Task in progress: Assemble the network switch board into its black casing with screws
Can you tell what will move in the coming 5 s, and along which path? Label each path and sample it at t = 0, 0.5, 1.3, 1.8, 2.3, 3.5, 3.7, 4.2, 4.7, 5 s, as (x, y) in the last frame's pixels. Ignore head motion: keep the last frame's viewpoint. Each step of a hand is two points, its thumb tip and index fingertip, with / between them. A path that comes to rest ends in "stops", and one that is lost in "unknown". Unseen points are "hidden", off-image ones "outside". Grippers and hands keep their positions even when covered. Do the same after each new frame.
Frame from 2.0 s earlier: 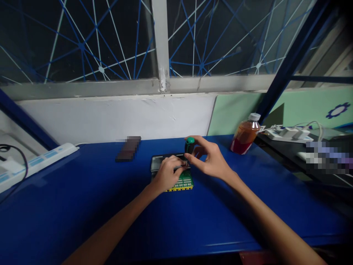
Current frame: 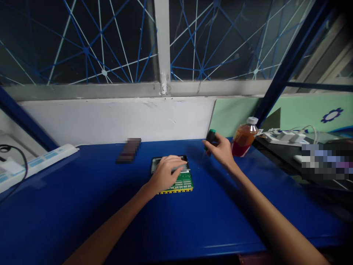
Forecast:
green and black screwdriver: (208, 143) (205, 144) (202, 147) (201, 146) (196, 148) (162, 153) (161, 152) stops
left hand: (182, 167)/(189, 164) (184, 169)/(190, 167) (190, 170)/(190, 172) (188, 168)/(189, 171) (186, 173)/(186, 167) (164, 171)/(165, 171) (164, 171)/(165, 171) (163, 170)/(163, 174) (162, 169)/(163, 171) (162, 169)/(162, 171)
right hand: (204, 140)/(208, 143) (201, 142)/(205, 143) (199, 140)/(203, 142) (198, 141)/(204, 144) (193, 144)/(199, 146) (156, 156)/(165, 156) (156, 156)/(166, 157) (159, 160)/(161, 156) (159, 162)/(160, 153) (159, 162)/(158, 153)

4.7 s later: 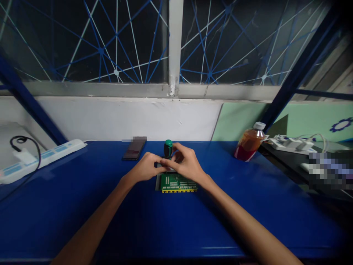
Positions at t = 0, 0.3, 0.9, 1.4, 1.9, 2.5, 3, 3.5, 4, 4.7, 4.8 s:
right hand: (166, 161)/(167, 152) (167, 161)/(166, 152) (166, 162)/(166, 152) (168, 162)/(166, 152) (168, 162)/(165, 153) (168, 161)/(167, 154) (166, 162)/(170, 159) stops

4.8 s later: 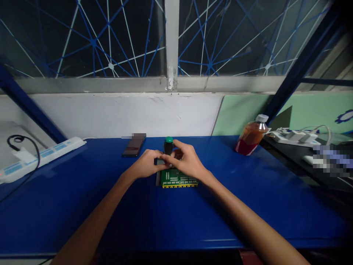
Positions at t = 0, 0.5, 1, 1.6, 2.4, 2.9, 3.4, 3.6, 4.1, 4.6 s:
green and black screwdriver: (168, 149) (168, 149) (169, 149) (169, 149) (168, 150) (168, 149) (170, 150) (190, 133) (207, 157) (207, 160)
left hand: (169, 166)/(169, 165) (169, 166)/(170, 166) (169, 165)/(170, 166) (170, 167)/(170, 167) (169, 165)/(169, 167) (169, 164)/(168, 169) (170, 165)/(169, 168) (170, 168)/(171, 162) (176, 196)/(178, 171) (178, 189)/(176, 172)
right hand: (164, 157)/(170, 154) (164, 157)/(168, 154) (165, 157)/(171, 156) (163, 158)/(167, 154) (164, 158)/(169, 155) (164, 157)/(170, 156) (163, 157)/(172, 154) (185, 137)/(187, 134) (205, 154)/(207, 142) (203, 155)/(205, 143)

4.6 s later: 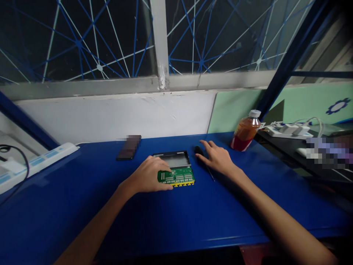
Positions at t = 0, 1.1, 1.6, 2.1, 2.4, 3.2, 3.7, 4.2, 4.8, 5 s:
green and black screwdriver: (202, 158) (197, 149) stops
green switch board on black base: (174, 177) (172, 164) stops
left hand: (174, 190)/(172, 172) (154, 167)/(154, 166) (155, 168)/(152, 171) (156, 162)/(151, 169) (156, 164)/(151, 170) (158, 164)/(152, 169) (157, 162)/(151, 170) (158, 164)/(153, 169) (164, 174)/(163, 154) (167, 176)/(166, 157)
right hand: (198, 153)/(201, 142) (186, 167)/(187, 161) (188, 167)/(194, 168) (187, 159)/(193, 168) (187, 158)/(193, 166) (186, 158)/(191, 165) (186, 156)/(191, 163) (185, 157)/(189, 162) (184, 172)/(185, 156) (185, 172)/(186, 158)

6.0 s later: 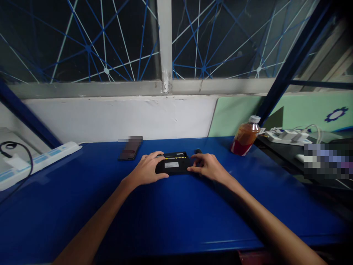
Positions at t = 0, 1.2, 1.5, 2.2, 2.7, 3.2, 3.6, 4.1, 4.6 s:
left hand: (169, 176)/(168, 160) (168, 174)/(166, 160) (167, 173)/(166, 159) (169, 174)/(167, 159) (165, 176)/(166, 157) (160, 175)/(162, 160) stops

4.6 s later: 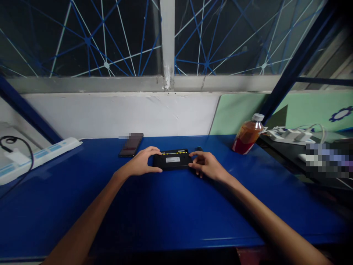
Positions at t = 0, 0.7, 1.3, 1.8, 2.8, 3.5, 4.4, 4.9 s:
green switch board on black base: (173, 160) (173, 160) (171, 166) (171, 166) (175, 167) (175, 167) (171, 167) (171, 167)
black casing shell: (173, 152) (172, 152) (171, 156) (172, 156) (176, 157) (176, 156) (172, 159) (171, 159)
left hand: (161, 171)/(164, 156) (160, 170)/(164, 156) (157, 179)/(161, 162) (171, 177)/(171, 155) (178, 175)/(177, 159) (179, 176)/(178, 160) (157, 178)/(163, 161) (155, 178)/(160, 159)
right hand: (189, 164)/(189, 157) (187, 163)/(186, 155) (186, 174)/(184, 159) (188, 173)/(186, 151) (185, 180)/(182, 157) (185, 181)/(185, 160) (184, 182)/(186, 162) (185, 182)/(186, 163)

